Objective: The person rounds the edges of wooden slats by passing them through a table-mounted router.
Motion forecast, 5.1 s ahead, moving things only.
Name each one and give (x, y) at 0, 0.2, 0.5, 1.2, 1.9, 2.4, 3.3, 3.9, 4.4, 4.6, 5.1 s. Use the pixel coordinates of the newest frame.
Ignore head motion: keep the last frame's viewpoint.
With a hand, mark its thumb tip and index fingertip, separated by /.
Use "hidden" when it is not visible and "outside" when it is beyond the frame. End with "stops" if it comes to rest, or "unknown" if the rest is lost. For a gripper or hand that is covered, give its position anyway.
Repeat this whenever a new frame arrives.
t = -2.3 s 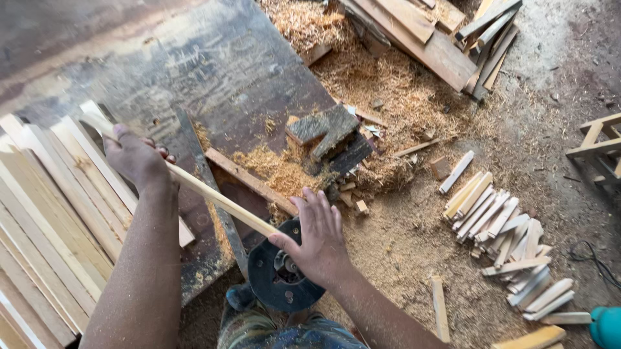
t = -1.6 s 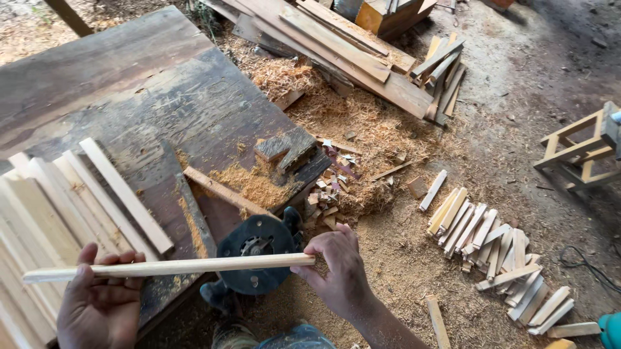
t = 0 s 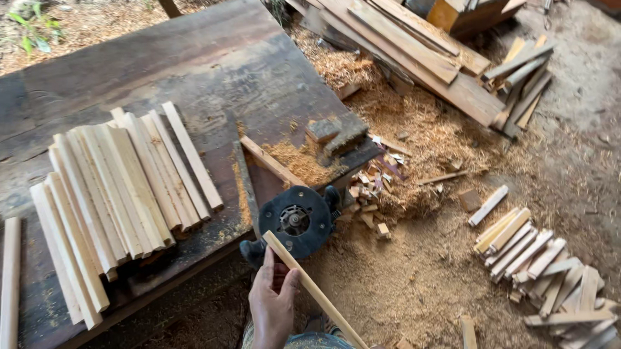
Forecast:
pale wooden slat: (318, 294) (341, 301) (339, 308) (337, 296) (306, 210) (338, 290) (330, 257) (301, 240) (326, 281) (334, 285) (331, 228)
left hand: (295, 271)/(269, 244) (317, 271)/(294, 245) (323, 264)/(304, 241) (321, 246)/(310, 228) (282, 178)/(270, 167) (315, 252)/(297, 231) (308, 222)/(299, 208) (267, 214)/(250, 190) (304, 261)/(280, 230) (312, 260)/(302, 236) (331, 268)/(344, 230)

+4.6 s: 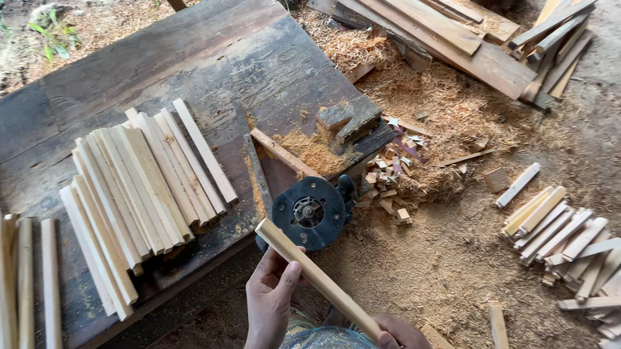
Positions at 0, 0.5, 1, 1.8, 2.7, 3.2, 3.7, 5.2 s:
pale wooden slat: (323, 284) (317, 228) (320, 240) (311, 217) (346, 280) (360, 298) (348, 305) (258, 207)
left hand: (294, 261)/(286, 238) (317, 268)/(329, 230) (325, 278)/(332, 241) (314, 252)/(325, 219) (345, 322)/(360, 293) (341, 286)/(334, 256) (322, 278)/(318, 263) (224, 161)/(212, 164)
right hand: (375, 331)/(370, 314) (334, 264)/(340, 235) (339, 279)/(344, 245) (335, 261)/(336, 231) (371, 327)/(373, 295) (408, 325)/(397, 346) (398, 347)/outside (325, 262)/(327, 283)

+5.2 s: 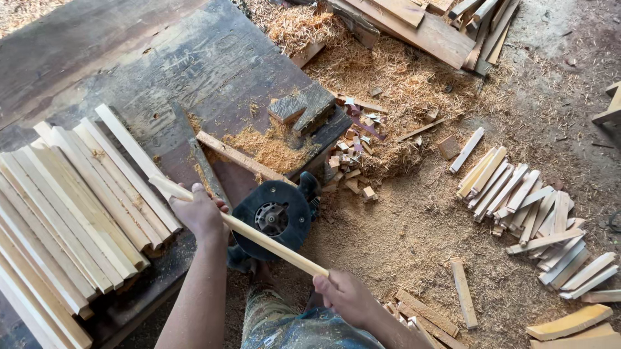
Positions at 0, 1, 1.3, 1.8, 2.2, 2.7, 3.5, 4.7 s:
pale wooden slat: (241, 228) (176, 163) (159, 158) (118, 177) (161, 265) (306, 298) (326, 291) (329, 274)
left hand: (196, 183)/(183, 185) (139, 134)/(129, 137) (123, 134)/(110, 136) (14, 152)/(18, 142) (40, 249)/(68, 233) (298, 283)/(282, 267) (312, 270)/(280, 246) (317, 251)/(282, 229)
right hand: (317, 274)/(321, 293) (253, 211)/(274, 164) (237, 202)/(255, 154) (234, 192)/(247, 142) (302, 263)/(318, 253) (364, 341)/(361, 339) (375, 348)/outside (382, 327)/(384, 346)

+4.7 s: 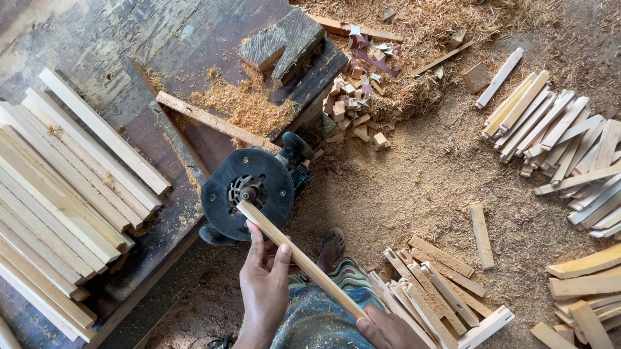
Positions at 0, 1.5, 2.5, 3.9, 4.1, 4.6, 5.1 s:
pale wooden slat: (305, 264) (258, 227) (277, 238) (131, 171) (127, 170) (101, 163) (69, 134)
left hand: (283, 246)/(248, 221) (241, 214)/(202, 190) (263, 227)/(223, 202) (139, 127)/(141, 132) (136, 122)/(136, 127) (110, 111)/(110, 116) (83, 91)/(82, 95)
right hand: (363, 314)/(368, 328) (326, 284)/(334, 298) (347, 292)/(353, 306) (223, 224)/(246, 247) (225, 230)/(243, 247) (212, 236)/(239, 185) (183, 208)/(207, 153)

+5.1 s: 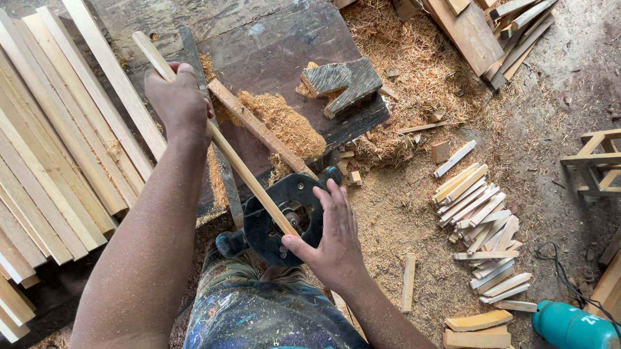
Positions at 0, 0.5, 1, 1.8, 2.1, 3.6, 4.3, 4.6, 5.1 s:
pale wooden slat: (215, 136) (192, 108) (184, 103) outside outside outside outside hidden hidden
pale wooden slat: outside outside outside outside outside outside (337, 337) (356, 323) (368, 322)
left hand: (185, 65)/(176, 67) (159, 39)/(151, 40) (97, 36)/(98, 31) outside/(207, 328) outside outside/(48, 329) (309, 337)/(273, 303) (347, 306)/(315, 276) (361, 300)/(334, 272)
right hand: (285, 240)/(321, 189) (266, 215)/(301, 163) (301, 191)/(319, 161) outside/(429, 344) (370, 333)/(378, 321) unknown

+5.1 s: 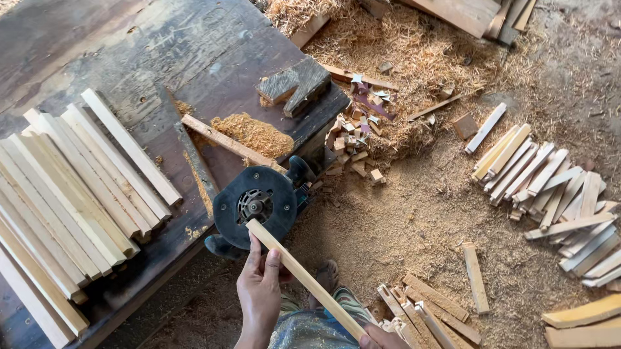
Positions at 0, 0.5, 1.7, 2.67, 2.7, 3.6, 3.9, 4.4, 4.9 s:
pale wooden slat: (309, 282) (306, 274) (289, 244) (221, 200) (219, 198) (191, 169) (188, 165) (174, 160) (151, 141)
left hand: (274, 252)/(255, 234) (273, 240)/(253, 223) (255, 213)/(235, 199) (187, 172)/(173, 159) (185, 170)/(171, 158) (149, 133)/(175, 134) (145, 125)/(170, 134) (124, 116)/(151, 125) (102, 100)/(131, 110)
right hand: (364, 333)/(364, 342) (363, 327)/(367, 344) (347, 296)/(351, 312) (278, 246)/(285, 269) (276, 244)/(283, 267) (241, 213)/(255, 240) (245, 217)/(259, 234) (231, 218)/(266, 184) (203, 193)/(238, 156)

